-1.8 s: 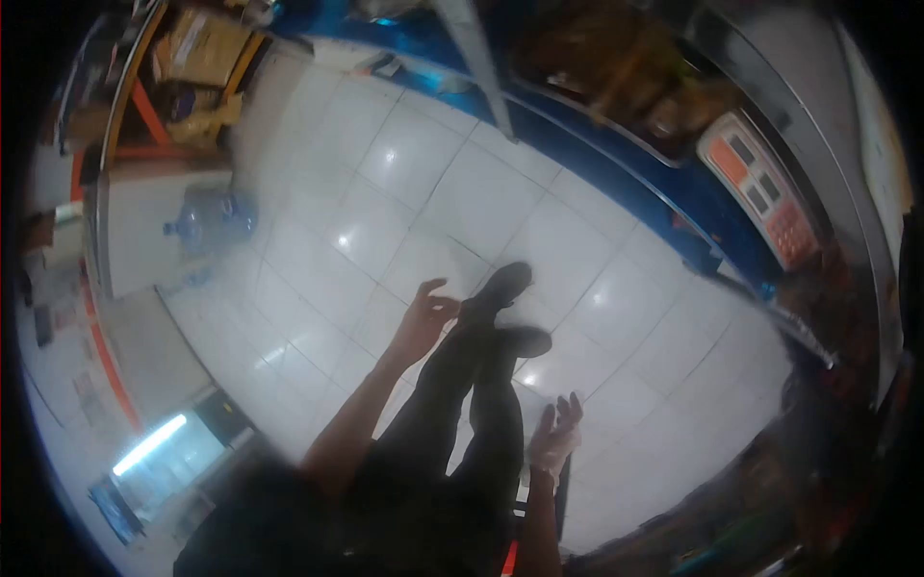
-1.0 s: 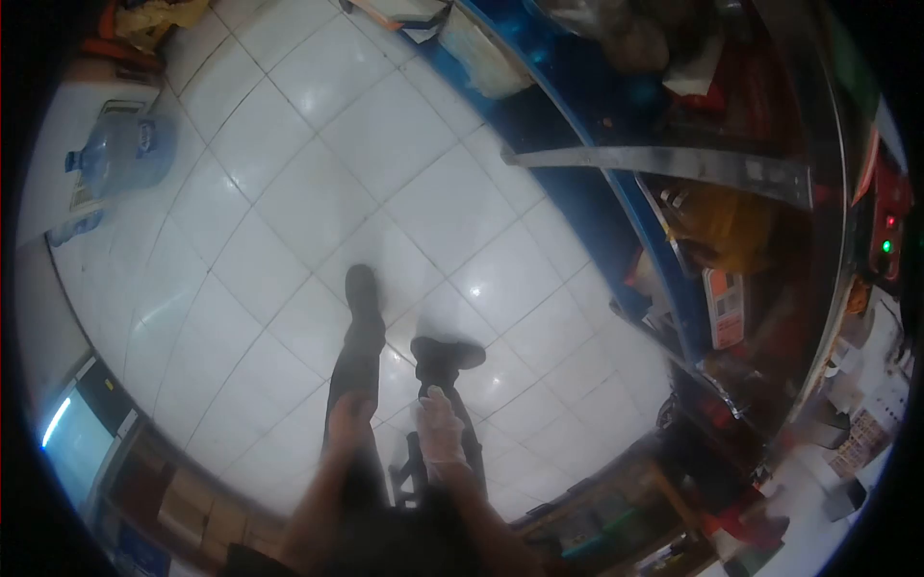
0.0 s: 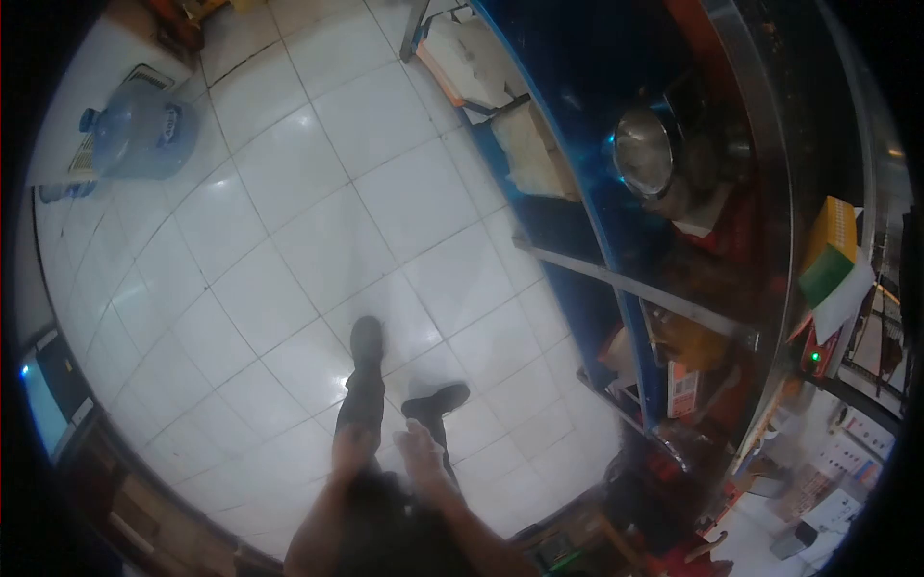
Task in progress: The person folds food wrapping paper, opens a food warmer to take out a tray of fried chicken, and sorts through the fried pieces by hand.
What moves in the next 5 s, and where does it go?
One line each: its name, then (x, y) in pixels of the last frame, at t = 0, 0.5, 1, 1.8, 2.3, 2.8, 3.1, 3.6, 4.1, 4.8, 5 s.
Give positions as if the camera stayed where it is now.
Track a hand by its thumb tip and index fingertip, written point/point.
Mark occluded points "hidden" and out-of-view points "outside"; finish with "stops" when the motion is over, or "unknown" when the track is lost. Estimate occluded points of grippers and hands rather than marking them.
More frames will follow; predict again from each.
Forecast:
left hand: (369, 435)/(362, 428) (373, 450)/(366, 442) (382, 461)/(374, 454) (335, 453)/(325, 441) (825, 361)/(808, 345) unknown
right hand: (402, 439)/(415, 423) (411, 463)/(422, 447) (431, 436)/(439, 420) (509, 523)/(530, 496) (547, 489)/(548, 485) (646, 488)/(638, 484) (656, 480)/(649, 477) (631, 482)/(627, 477) (630, 466)/(626, 462) (637, 465)/(631, 459) (618, 454)/(619, 440)

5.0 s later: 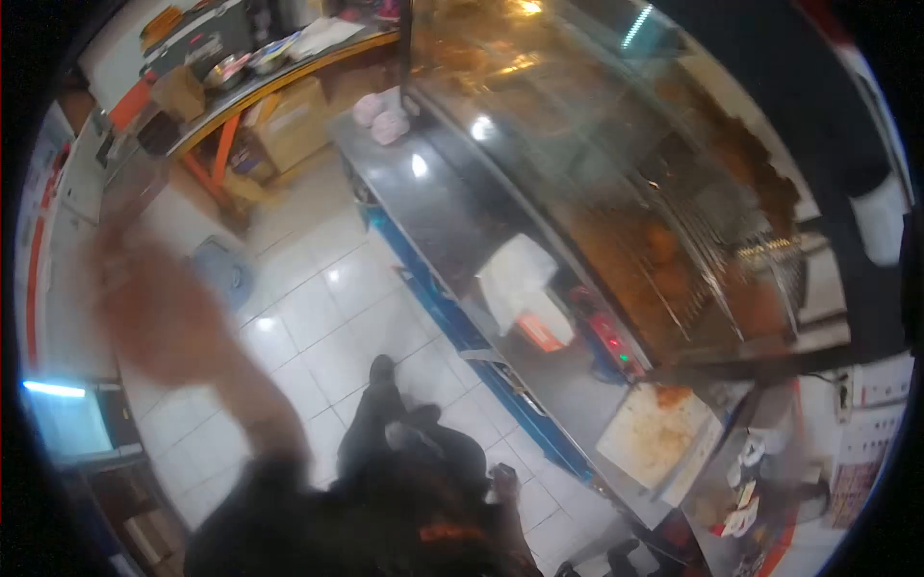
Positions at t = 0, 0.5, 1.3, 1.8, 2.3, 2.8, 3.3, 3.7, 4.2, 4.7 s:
stainless steel bowl: (449, 281) (449, 281) (428, 269) (404, 296) (399, 304) (398, 304) (400, 305) (400, 298) (415, 278) (428, 266)
crumpled clear plastic bag: hidden hidden (420, 284) (421, 322) (447, 329) (444, 328) (440, 327) (410, 314) hidden hidden
right hand: (490, 470)/(497, 463) (419, 394)/(427, 388) (434, 311)/(455, 311) (417, 327)/(430, 320) (434, 332)/(448, 335) (424, 339)/(446, 331) (424, 336)/(445, 326) (400, 325)/(406, 311) (408, 332)/(421, 320) (408, 393)/(426, 380)

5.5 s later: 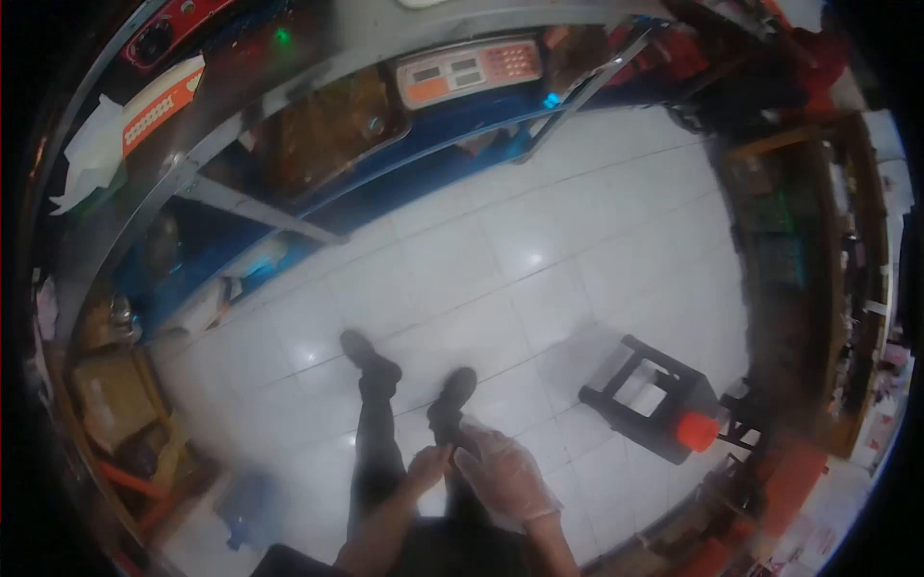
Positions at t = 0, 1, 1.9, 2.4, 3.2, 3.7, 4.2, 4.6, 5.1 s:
left hand: (445, 446)/(444, 458) (401, 438)/(395, 433) (391, 440)/(386, 433) (379, 439)/(381, 437) (379, 424)/(374, 431) (383, 412)/(375, 416) (400, 425)/(392, 421) (409, 452)/(400, 440) (445, 518)/(432, 505)
right hand: (464, 457)/(470, 427) (557, 463)/(566, 445) (517, 447)/(524, 421) (459, 431)/(466, 404) (438, 413)/(446, 399) (458, 400)/(466, 388) (512, 395)/(516, 383) (540, 421)/(544, 405) (562, 462)/(569, 444)

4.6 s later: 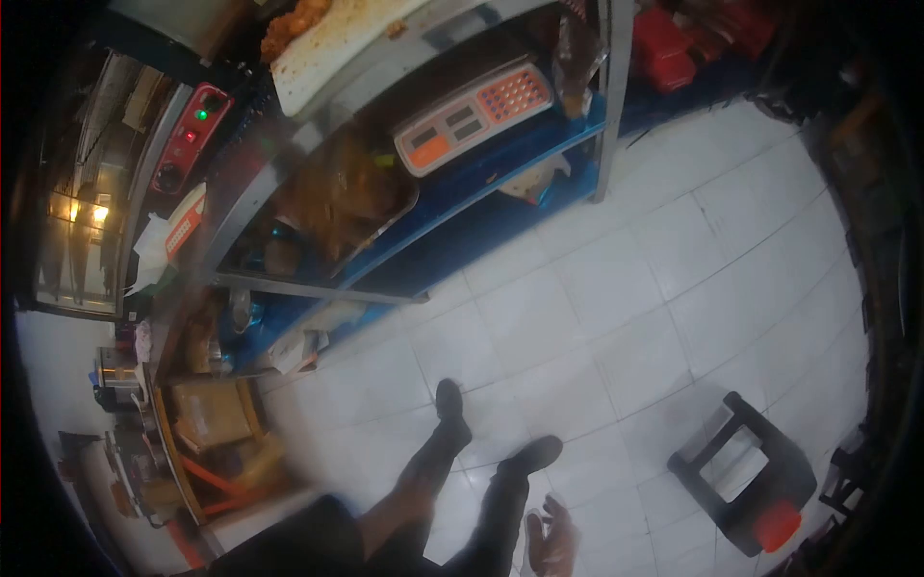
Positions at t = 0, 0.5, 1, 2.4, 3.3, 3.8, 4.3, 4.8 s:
left hand: (434, 509)/(431, 496) (437, 576)/(434, 562) (419, 562)/(424, 550) (284, 565)/(285, 560) (233, 516)/(235, 514) (193, 473)/(198, 472) (188, 454)/(193, 452) (141, 420)/(142, 415)
right hand: (535, 516)/(554, 498) (549, 564)/(570, 546) (498, 568)/(498, 564) (218, 463)/(228, 469) (224, 485)/(227, 484) (196, 448)/(199, 447) (185, 427)/(193, 425) (200, 450)/(207, 451)

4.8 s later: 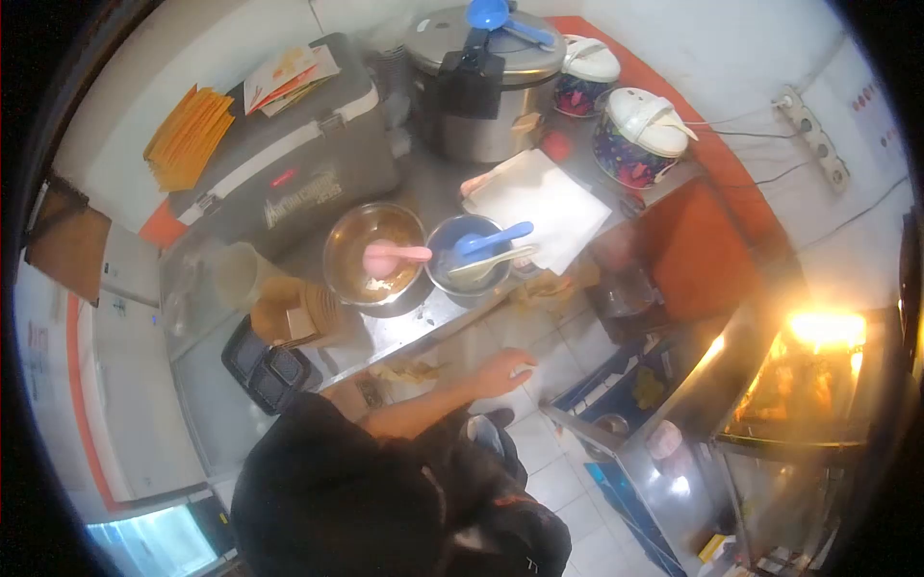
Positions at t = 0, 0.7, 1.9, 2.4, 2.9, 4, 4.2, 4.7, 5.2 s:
food warmer sliding glass door: (787, 498) (787, 498) (776, 455) (784, 503) stops
left hand: (529, 376)/(533, 366) (748, 538)/(780, 528) (769, 534)/(799, 509) (771, 546)/(801, 518) (733, 536)/(758, 518) (673, 460)/(689, 442) (671, 455)/(685, 436) (682, 467)/(695, 448) (679, 510)/(682, 506)
right hand: (529, 503)/(525, 502) (527, 563)/(525, 557) outside/(556, 576) (572, 568)/(573, 565) (737, 541)/(748, 536) (821, 496)/(823, 492) (816, 516)/(827, 511) unknown

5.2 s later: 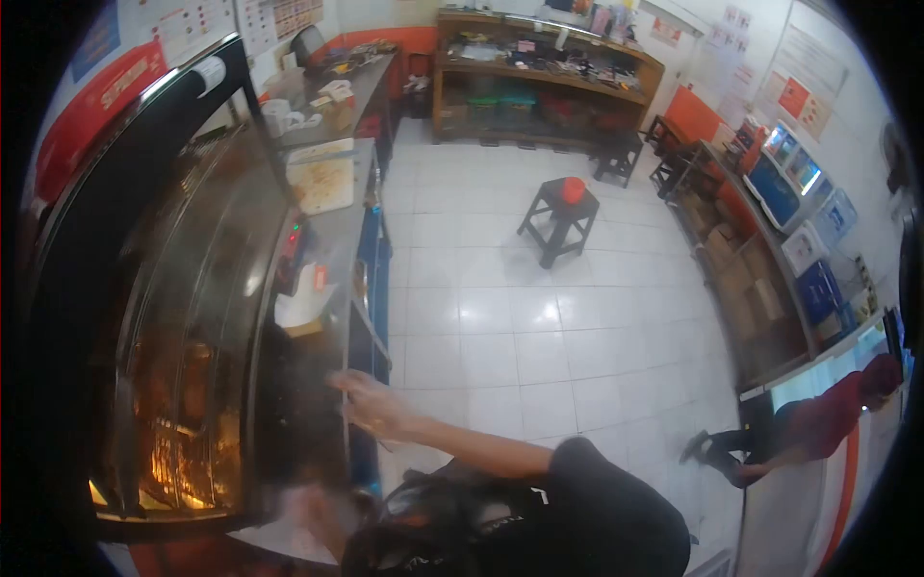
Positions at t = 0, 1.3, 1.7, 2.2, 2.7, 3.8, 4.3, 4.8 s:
left hand: (312, 493)/(307, 487) (597, 322)/(594, 324) (667, 364)/(663, 362) (702, 378)/(699, 380) (714, 379)/(713, 381) (665, 369)/(662, 370) (609, 327)/(607, 333) (521, 293)/(517, 296)
right hand: (352, 412)/(342, 383) (632, 475)/(633, 483) (639, 488)/(635, 500) (678, 483)/(672, 495) (617, 354)/(613, 356) (608, 212)/(597, 234) (581, 237)/(576, 239) (554, 199)/(552, 200)

